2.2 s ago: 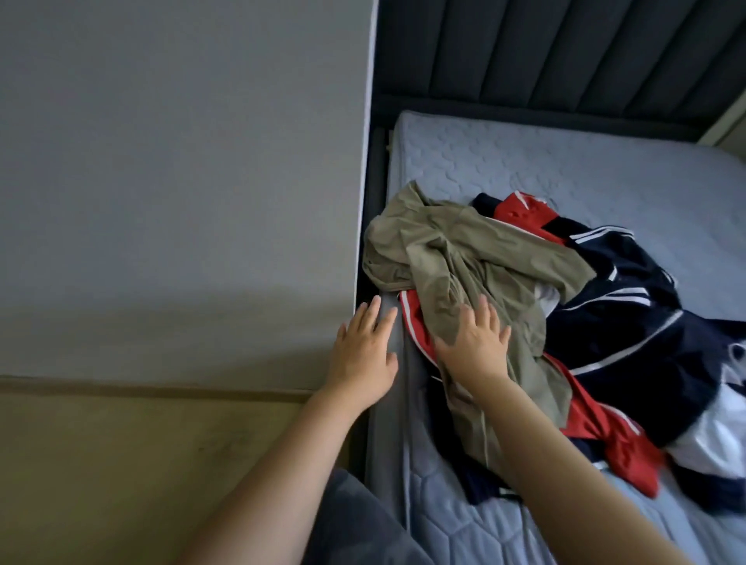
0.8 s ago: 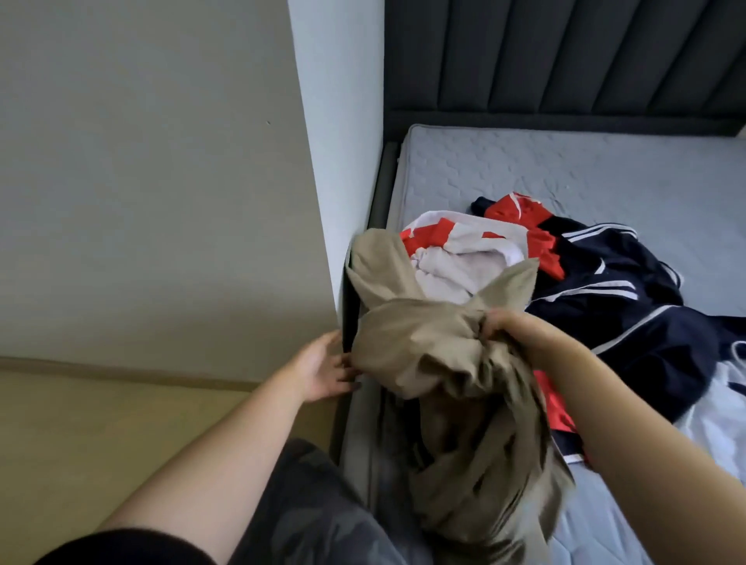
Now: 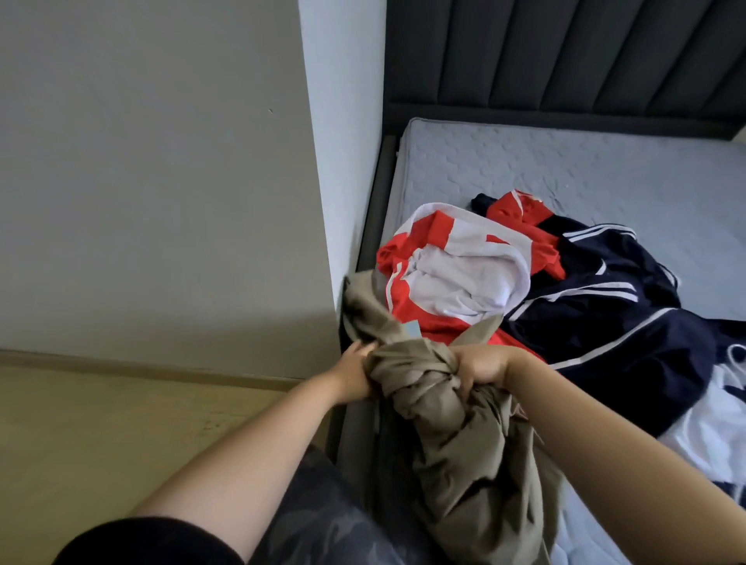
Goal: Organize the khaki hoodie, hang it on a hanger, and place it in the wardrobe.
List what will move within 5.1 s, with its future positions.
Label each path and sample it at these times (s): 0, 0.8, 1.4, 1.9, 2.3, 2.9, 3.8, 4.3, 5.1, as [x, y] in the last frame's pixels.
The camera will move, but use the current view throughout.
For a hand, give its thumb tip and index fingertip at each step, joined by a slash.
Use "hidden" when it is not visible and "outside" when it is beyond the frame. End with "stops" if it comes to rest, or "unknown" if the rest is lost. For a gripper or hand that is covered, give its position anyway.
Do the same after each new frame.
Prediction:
khaki zip hoodie: [460, 425] [329, 338] outside outside outside outside [4, 441] outside outside
left hand: [384, 384]/[384, 352] [222, 187]/[219, 181] unknown
right hand: [457, 404]/[422, 392] [275, 217]/[254, 209] unknown

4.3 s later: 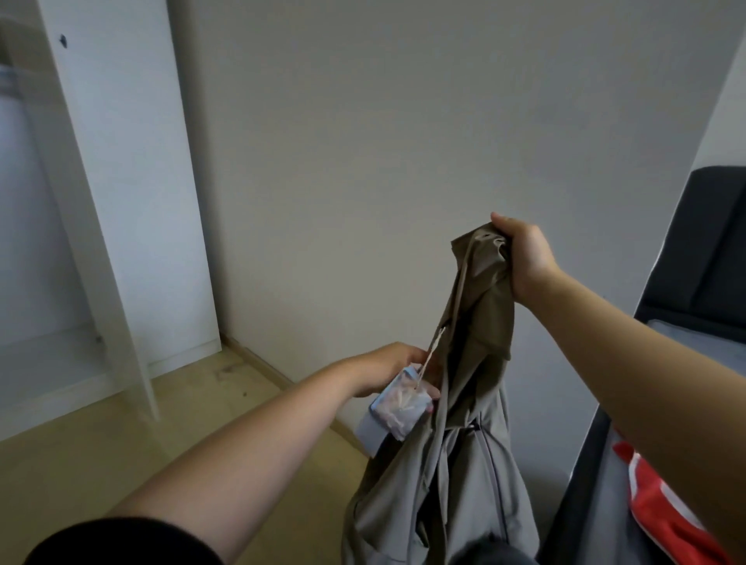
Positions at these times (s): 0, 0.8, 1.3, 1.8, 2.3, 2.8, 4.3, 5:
khaki zip hoodie: [455, 425] [413, 412] [372, 414] [406, 411] [424, 427] [410, 383] outside outside
left hand: [431, 387]/[439, 385] [397, 236]/[401, 244] [420, 252]/[429, 255] [336, 263]/[342, 261] [341, 288]/[345, 306] [375, 269]/[378, 274] outside outside/[629, 547]
right hand: [485, 217]/[477, 237] [494, 305]/[493, 287] [418, 298]/[429, 309] [485, 262]/[481, 263] [513, 292]/[508, 309] [486, 270]/[476, 272] outside outside

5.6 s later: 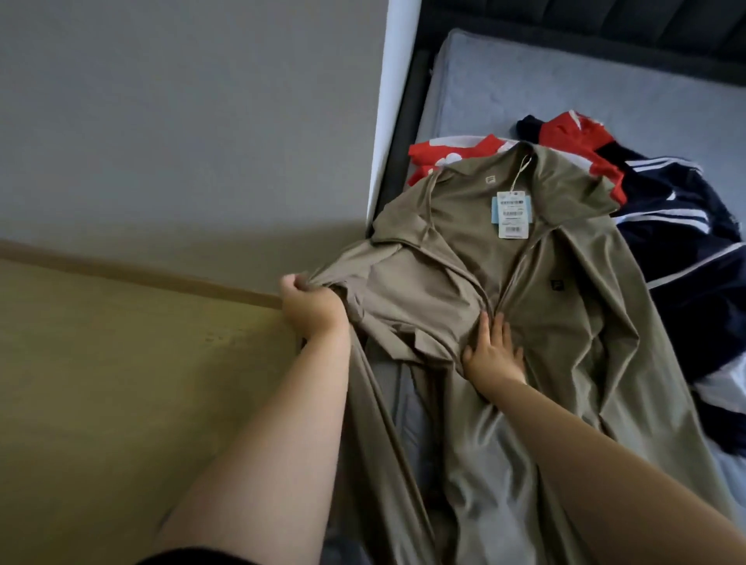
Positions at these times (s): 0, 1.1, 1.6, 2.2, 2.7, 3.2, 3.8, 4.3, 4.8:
khaki zip hoodie: [501, 350] [515, 396] [508, 386] [492, 379] [494, 375] [497, 377] [492, 377] [483, 380] [474, 377]
left hand: [296, 287]/[297, 280] outside [445, 491]/[445, 438] [547, 536]/[553, 473] [531, 541]/[538, 486] [513, 533]/[515, 477] [613, 544]/[622, 490] [602, 539]/[606, 487] [594, 530]/[590, 476]
right hand: [468, 347]/[486, 313] [520, 514]/[523, 506] [526, 518]/[526, 508] outside [724, 534]/[706, 526] [653, 515]/[672, 488] outside unknown

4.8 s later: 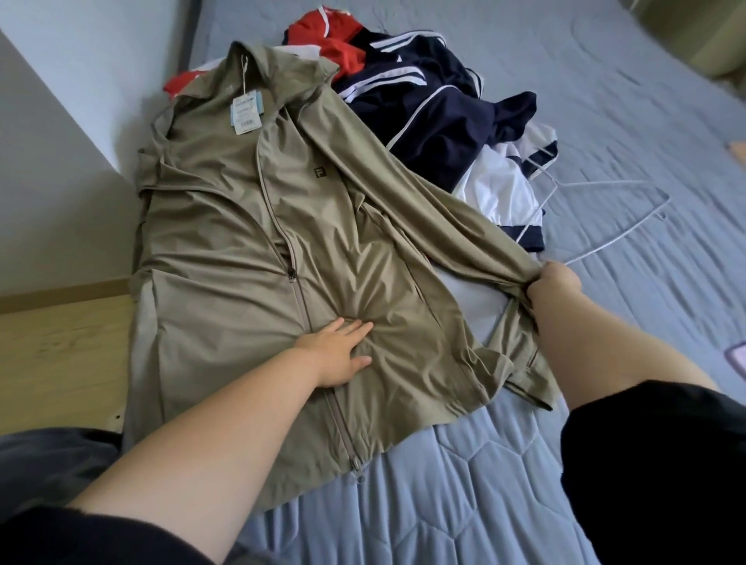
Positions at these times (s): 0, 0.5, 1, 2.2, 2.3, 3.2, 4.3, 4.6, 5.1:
khaki zip hoodie: [309, 285] [306, 283] [321, 288] [321, 288] [321, 288] [316, 272] [301, 286] [295, 289] [275, 278]
white wire hanger: [589, 212] [512, 186] [169, 277] [308, 239] [306, 239] [270, 222] [224, 216] [221, 229] [216, 163]
left hand: [369, 354]/[371, 317] [317, 344]/[324, 331] [185, 302]/[208, 301] [174, 253]/[183, 239] [170, 236]/[176, 225] [107, 190]/[134, 196] [17, 224]/[43, 214] [15, 224]/[37, 206] [97, 274]/[101, 253]
right hand: [534, 272]/[532, 269] [485, 209]/[488, 206] [349, 312]/[349, 275] [328, 206]/[347, 226] [332, 208]/[349, 225] [303, 165]/[318, 205] [261, 187]/[259, 207] [250, 192]/[251, 220] [219, 125]/[218, 148]

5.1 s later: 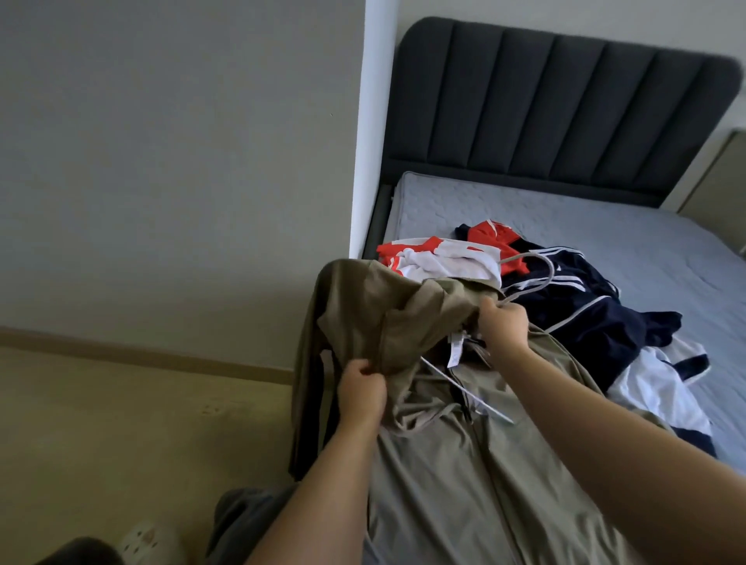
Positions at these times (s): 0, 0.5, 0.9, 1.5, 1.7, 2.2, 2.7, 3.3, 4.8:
khaki zip hoodie: [455, 414] [459, 445] [463, 444] [463, 443] [465, 442] [475, 436] [479, 432] [472, 448] outside
white wire hanger: [478, 326] [449, 335] [390, 313] [380, 313] [384, 314] [389, 322] [402, 337] [410, 352] outside
left hand: [379, 379]/[377, 363] [388, 345]/[388, 356] [348, 345]/[353, 358] [343, 342]/[350, 350] [347, 343]/[353, 352] [348, 343]/[353, 348] [355, 355]/[361, 359] [363, 366]/[369, 360] outside
right hand: [485, 304]/[490, 320] [420, 305]/[447, 330] [477, 335]/[484, 324] [469, 365]/[478, 372] [488, 339]/[486, 335] [540, 289]/[536, 286] [554, 263]/[546, 273] [530, 298]/[526, 306] outside

